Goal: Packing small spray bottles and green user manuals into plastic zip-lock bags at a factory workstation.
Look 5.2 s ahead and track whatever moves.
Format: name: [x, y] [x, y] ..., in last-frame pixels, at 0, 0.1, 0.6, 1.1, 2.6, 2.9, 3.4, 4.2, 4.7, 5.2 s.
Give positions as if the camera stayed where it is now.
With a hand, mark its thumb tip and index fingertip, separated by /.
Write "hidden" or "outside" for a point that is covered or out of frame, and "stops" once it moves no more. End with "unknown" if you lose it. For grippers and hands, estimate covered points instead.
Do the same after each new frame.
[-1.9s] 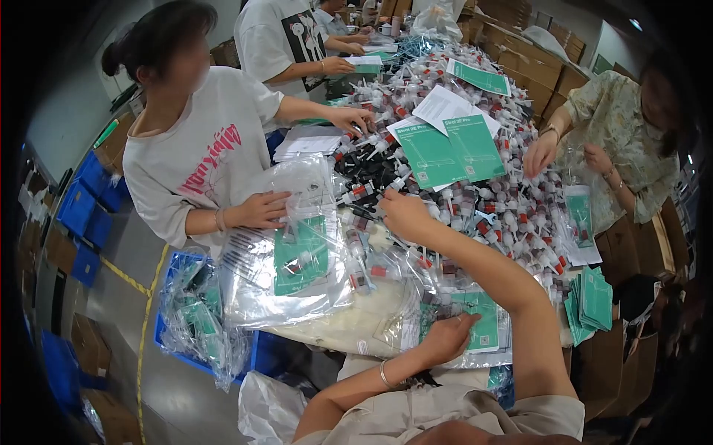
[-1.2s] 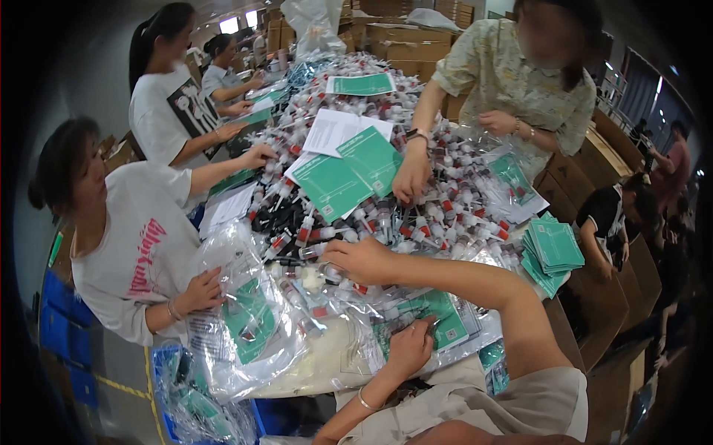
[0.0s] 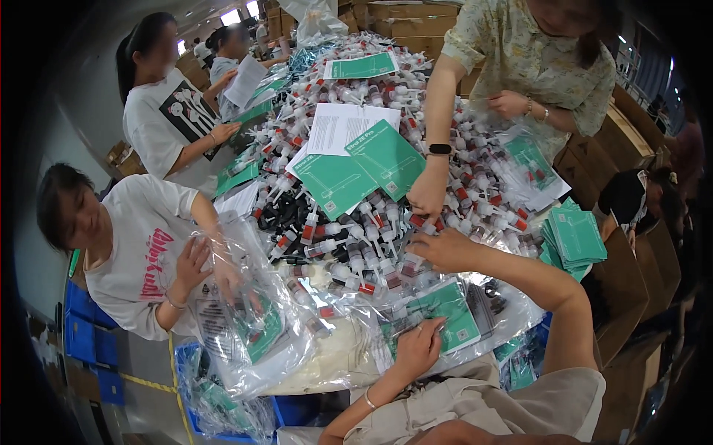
clear zip-lock bag with green manual and parts: [429, 320] [428, 321] [430, 322] [430, 321] [433, 325] [445, 325] [414, 339] [430, 334] stops
small spray bottle: hidden hidden hidden hidden [484, 210] [486, 294] hidden hidden hidden hidden
left hand: [436, 334]/[442, 320] [436, 333]/[442, 319] [437, 331]/[443, 318] [439, 332]/[445, 319] [425, 330]/[436, 304] [440, 321]/[444, 289] [449, 308]/[454, 288] [425, 329]/[433, 314] stops
right hand: [434, 261]/[411, 247] [441, 263]/[419, 248] [438, 259]/[423, 243] [424, 196]/[425, 187] [479, 216]/[485, 217] [479, 300]/[486, 304] [417, 331]/[417, 324] [369, 272]/[354, 267] [352, 267]/[342, 265] [335, 279]/[325, 275]

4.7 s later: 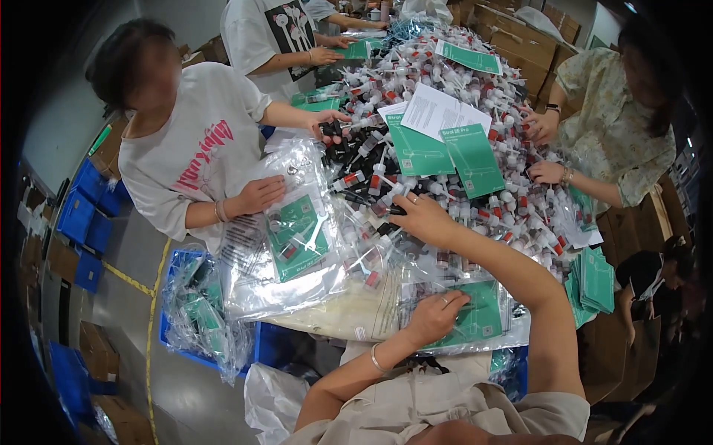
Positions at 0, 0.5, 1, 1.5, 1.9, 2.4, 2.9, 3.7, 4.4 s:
clear zip-lock bag with green manual and parts: [457, 313] [457, 315] [457, 310] [455, 316] [453, 319] [454, 322] [470, 312] [480, 282] [584, 317]
handful of small black plastic parts: [398, 209] [408, 211] [418, 213] hidden hidden hidden [401, 178] hidden hidden
left hand: [452, 310]/[465, 298] [453, 308]/[466, 299] [454, 305]/[467, 298] [458, 312]/[470, 301] [459, 318]/[469, 305] [459, 320]/[468, 310] [450, 313]/[467, 293] [468, 254]/[501, 215] [629, 280]/[649, 264]
right hand: [406, 226]/[398, 220] [385, 231]/[377, 224] [414, 200]/[411, 206] [347, 144]/[354, 135] [346, 149]/[352, 139] [334, 160]/[339, 153] [381, 189]/[381, 185] [519, 334]/[513, 317] [598, 333]/[608, 316]

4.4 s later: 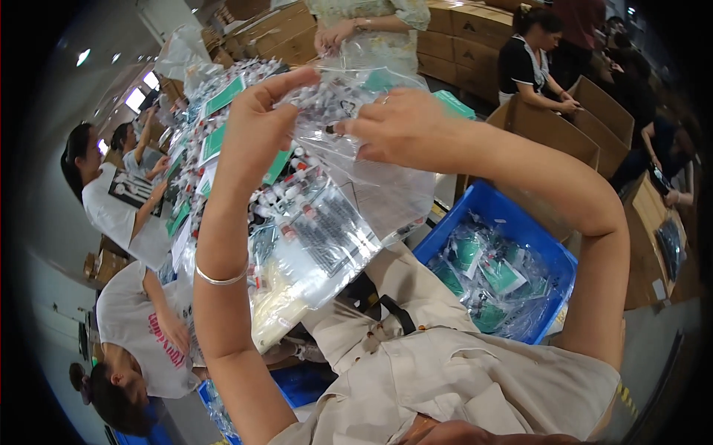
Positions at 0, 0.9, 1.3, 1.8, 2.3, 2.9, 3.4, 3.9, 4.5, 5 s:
clear zip-lock bag with green manual and parts: [373, 156] [504, 258] [519, 267] [482, 265] [482, 265] hidden hidden hidden hidden hidden
clear zip-lock bag with printed warning: [329, 234] [329, 234] [329, 234] [329, 234] [329, 234] [313, 222] [313, 227] [317, 226] [334, 224] [327, 229]
left hand: [293, 110]/[313, 73] [477, 205]/[506, 182] [384, 227]/[397, 214] [403, 204]/[379, 196] [391, 212]/[379, 202] [379, 220]/[371, 213] [362, 210]/[360, 206] [356, 211]/[355, 217] [309, 214]/[307, 195] [340, 224]/[334, 198]
right hand: [371, 152]/[361, 134] [521, 227]/[520, 223] [570, 261]/[571, 262] [490, 263]/[485, 253] [411, 191]/[410, 189] [384, 190]/[387, 197] [360, 203]/[368, 212] [364, 205]/[370, 214] [393, 204]/[402, 215] [294, 170]/[289, 155]

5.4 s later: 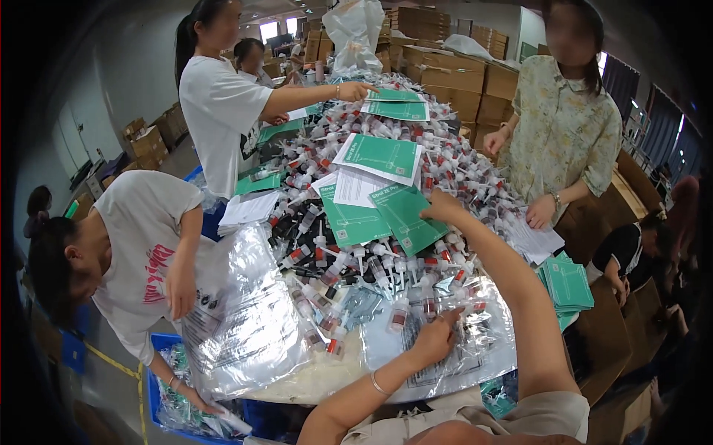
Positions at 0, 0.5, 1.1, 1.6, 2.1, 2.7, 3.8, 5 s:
clear zip-lock bag with printed warning: [440, 334] [436, 334] [438, 343] [428, 351] [458, 342] [449, 349] [424, 355] [431, 358]
green user manual with white sheet: [379, 157] [378, 155] [445, 285] [475, 310] [596, 291] [527, 359] [424, 356] [419, 351]
left hand: [449, 333]/[459, 308] [453, 335]/[463, 310] [459, 322]/[464, 308] [469, 323]/[469, 312] [472, 337]/[476, 309] [484, 365]/[504, 329] [463, 374]/[480, 338] [476, 375]/[495, 333]
right hand: [421, 218]/[433, 199] [397, 179]/[397, 162] [488, 307]/[479, 288] [530, 322]/[519, 308] [604, 312]/[601, 303] [545, 347]/[539, 351] [478, 356]/[468, 356] [467, 366]/[464, 375]

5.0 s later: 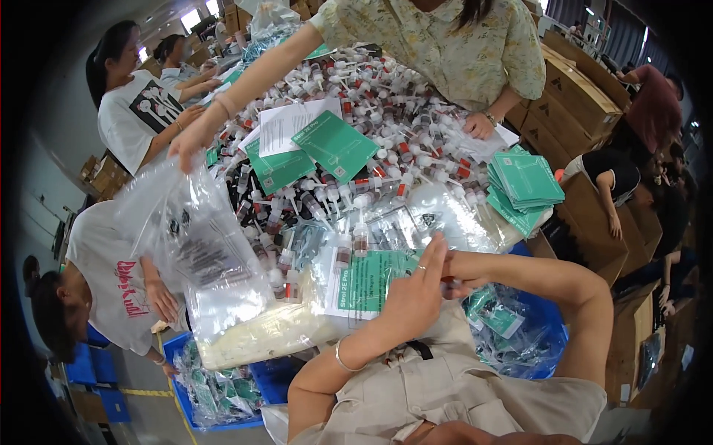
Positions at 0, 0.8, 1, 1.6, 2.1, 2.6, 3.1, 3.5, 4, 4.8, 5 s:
clear zip-lock bag with printed warning: [381, 280] [383, 277] [381, 277] [381, 279] [380, 276] [382, 278] [382, 278] [382, 277] [381, 275] [371, 270] [368, 271]
left hand: [434, 291]/[439, 241] [398, 284]/[396, 252] [406, 281]/[402, 254] [409, 281]/[406, 254] [410, 280]/[406, 254] [410, 281]/[407, 254] [409, 279]/[405, 254] [410, 279]/[408, 253] [409, 274]/[404, 250] [428, 257]/[427, 207] [407, 257]/[398, 210]
right hand: [427, 282]/[429, 292] [383, 214]/[382, 208] [382, 210]/[379, 204] [399, 178]/[397, 172] [383, 212]/[372, 192] [378, 189]/[367, 186] [380, 189]/[377, 189] [370, 198]/[373, 188] [380, 176]/[387, 174] [419, 254]/[407, 263] [408, 257]/[396, 255]

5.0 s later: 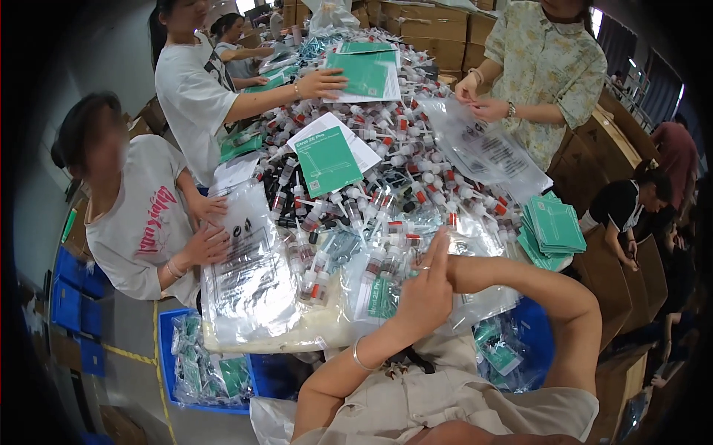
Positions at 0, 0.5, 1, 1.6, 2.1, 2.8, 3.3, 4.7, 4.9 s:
clear zip-lock bag with printed warning: [401, 287] [408, 291] [410, 293] [412, 291] [410, 292] [409, 292] [407, 292] [419, 292] [425, 273]
green user manual with white sheet: [396, 296] [396, 296] [396, 296] [396, 296] [396, 296] [396, 296] [396, 296] [416, 310] [424, 292]
handful of small black plastic parts: hidden hidden [409, 178] [419, 161] [414, 171] [410, 162] hidden hidden hidden
left hand: [441, 280]/[443, 235] [436, 297]/[442, 266] [437, 300]/[444, 267] [438, 300]/[445, 268] [436, 300]/[444, 269] [436, 299]/[444, 270] [439, 301]/[444, 270] [423, 252]/[449, 213] [390, 226]/[420, 185]
right hand: [438, 280]/[427, 276] [410, 211]/[408, 204] [415, 192]/[415, 188] [423, 141]/[416, 145] [419, 171]/[413, 171] [412, 165]/[412, 158] [347, 211]/[346, 208] [424, 293]/[426, 280] [460, 279]/[446, 260]

